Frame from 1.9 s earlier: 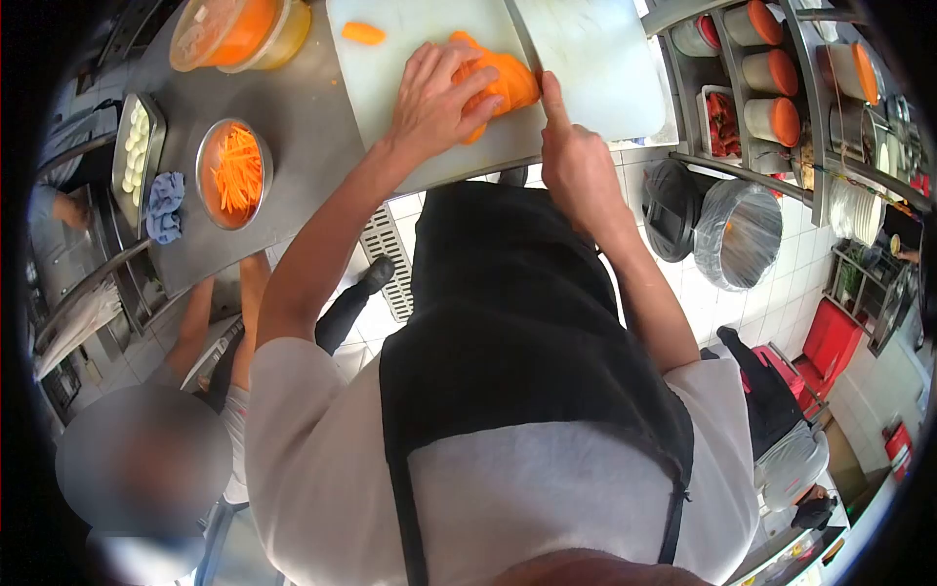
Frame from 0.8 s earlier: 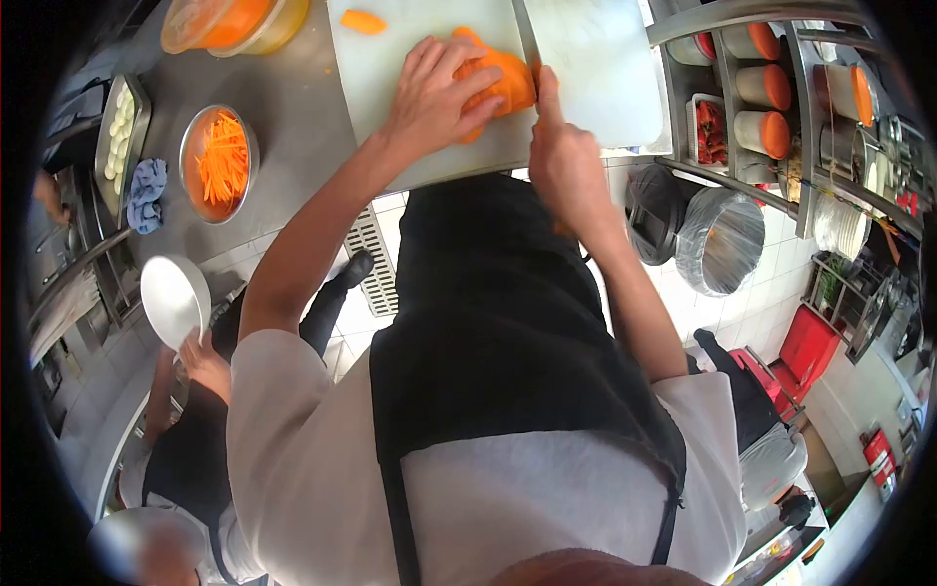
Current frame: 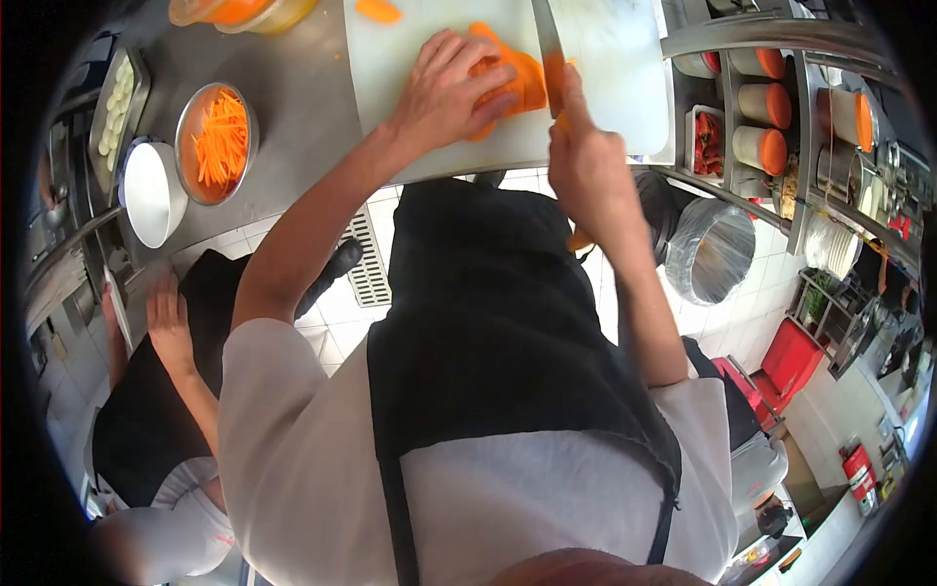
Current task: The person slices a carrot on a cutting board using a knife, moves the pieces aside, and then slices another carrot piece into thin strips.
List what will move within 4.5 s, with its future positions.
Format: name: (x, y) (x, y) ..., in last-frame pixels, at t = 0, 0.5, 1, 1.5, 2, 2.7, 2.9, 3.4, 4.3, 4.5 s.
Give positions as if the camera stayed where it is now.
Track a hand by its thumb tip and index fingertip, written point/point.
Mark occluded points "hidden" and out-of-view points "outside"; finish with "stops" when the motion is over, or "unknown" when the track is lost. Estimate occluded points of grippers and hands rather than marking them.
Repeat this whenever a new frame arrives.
chef's knife with orange handle: (553, 62) (554, 58) (543, 56) (544, 64) (537, 60) (532, 58) (534, 64) (526, 60) stops
left hand: (508, 98)/(508, 78) (507, 94)/(508, 75) (506, 91)/(505, 73) (509, 89)/(507, 72) (506, 89)/(505, 68) (506, 87)/(498, 69) (504, 92)/(493, 79) (498, 88)/(489, 77) (491, 78)/(490, 70) (487, 75)/(486, 69)
right hand: (560, 136)/(579, 66) (562, 136)/(579, 63) (545, 131)/(563, 70) (550, 132)/(572, 64) (534, 127)/(556, 64) (529, 128)/(552, 67) (539, 132)/(559, 61) (526, 129)/(546, 63) (524, 142)/(545, 71) (520, 137)/(542, 69)

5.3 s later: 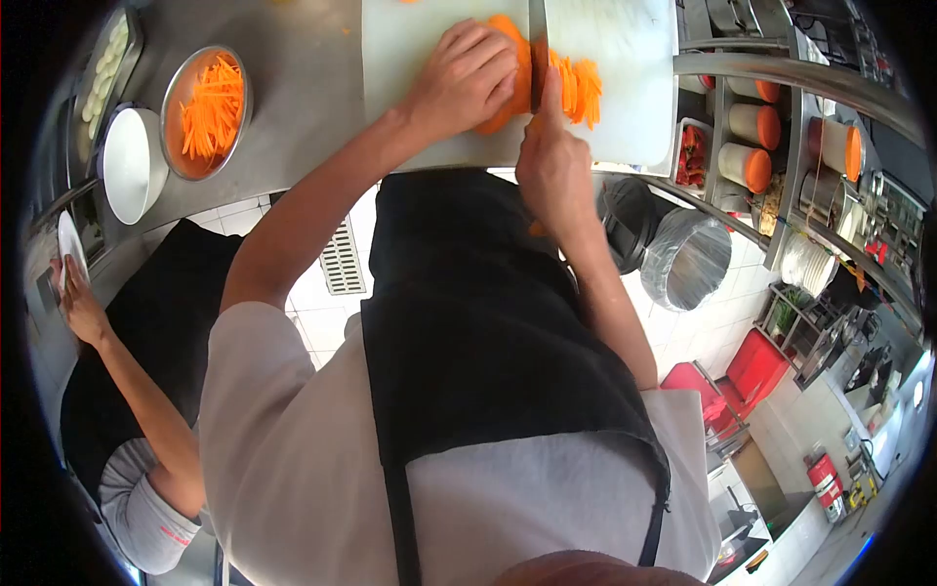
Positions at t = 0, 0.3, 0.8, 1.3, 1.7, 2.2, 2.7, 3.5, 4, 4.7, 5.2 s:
chef's knife with orange handle: (540, 56) (536, 53) (540, 56) (574, 60) (571, 65) (557, 60) (548, 62) (541, 63) (528, 60) (526, 57) (525, 50)
pile of thin carrot strips: (580, 89) (580, 89) (580, 89) (604, 91) (599, 89) (586, 83) stops
left hand: (504, 70)/(506, 67) (501, 64)/(503, 60) (507, 69)/(508, 61) (491, 52)/(501, 25) (512, 110)/(526, 36) (493, 70)/(501, 34) (491, 68)/(498, 57) (494, 69)/(498, 58) (490, 70)/(495, 57) (494, 72)/(495, 59) (489, 66)/(499, 46)
right hand: (526, 140)/(561, 73) (525, 137)/(559, 72) (529, 132)/(561, 73) (563, 118)/(595, 61) (562, 126)/(591, 70) (546, 132)/(576, 75) (537, 134)/(571, 73) (531, 139)/(571, 67) (513, 132)/(551, 72) (514, 131)/(550, 69) (506, 129)/(545, 69)

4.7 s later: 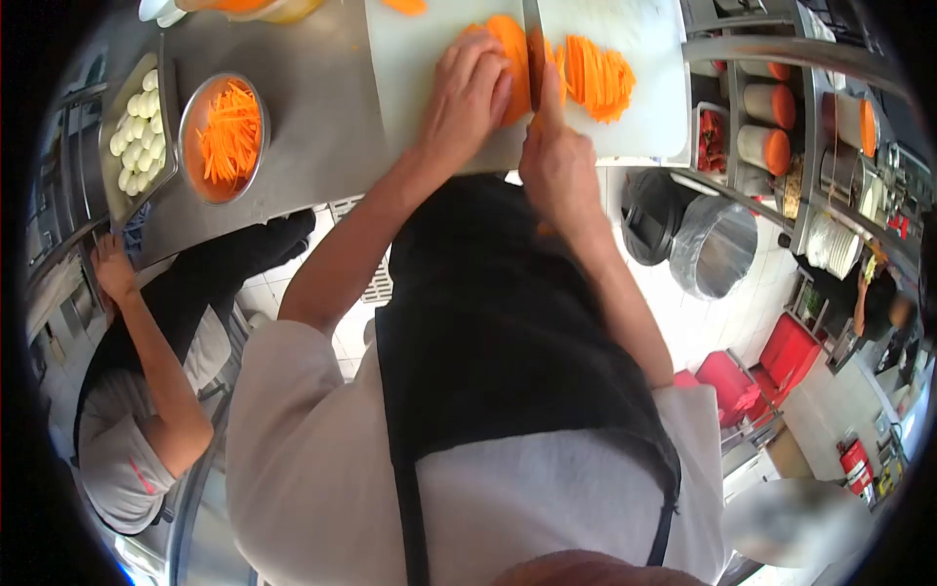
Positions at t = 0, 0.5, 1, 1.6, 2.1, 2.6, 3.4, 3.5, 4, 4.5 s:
left hand: (506, 77)/(505, 64) (501, 71)/(508, 51) (463, 91)/(482, 37) (473, 75)/(484, 52) (477, 80)/(485, 57) (480, 80)/(485, 55) (482, 79)/(487, 56) (480, 80)/(485, 58) (479, 80)/(487, 55) (481, 71)/(489, 47)
right hand: (532, 133)/(561, 69) (524, 133)/(556, 70) (532, 133)/(562, 71) (539, 127)/(562, 65) (530, 135)/(562, 72) (544, 144)/(577, 69) (509, 142)/(547, 79) (519, 146)/(558, 80) (520, 147)/(560, 75) (504, 140)/(544, 75)

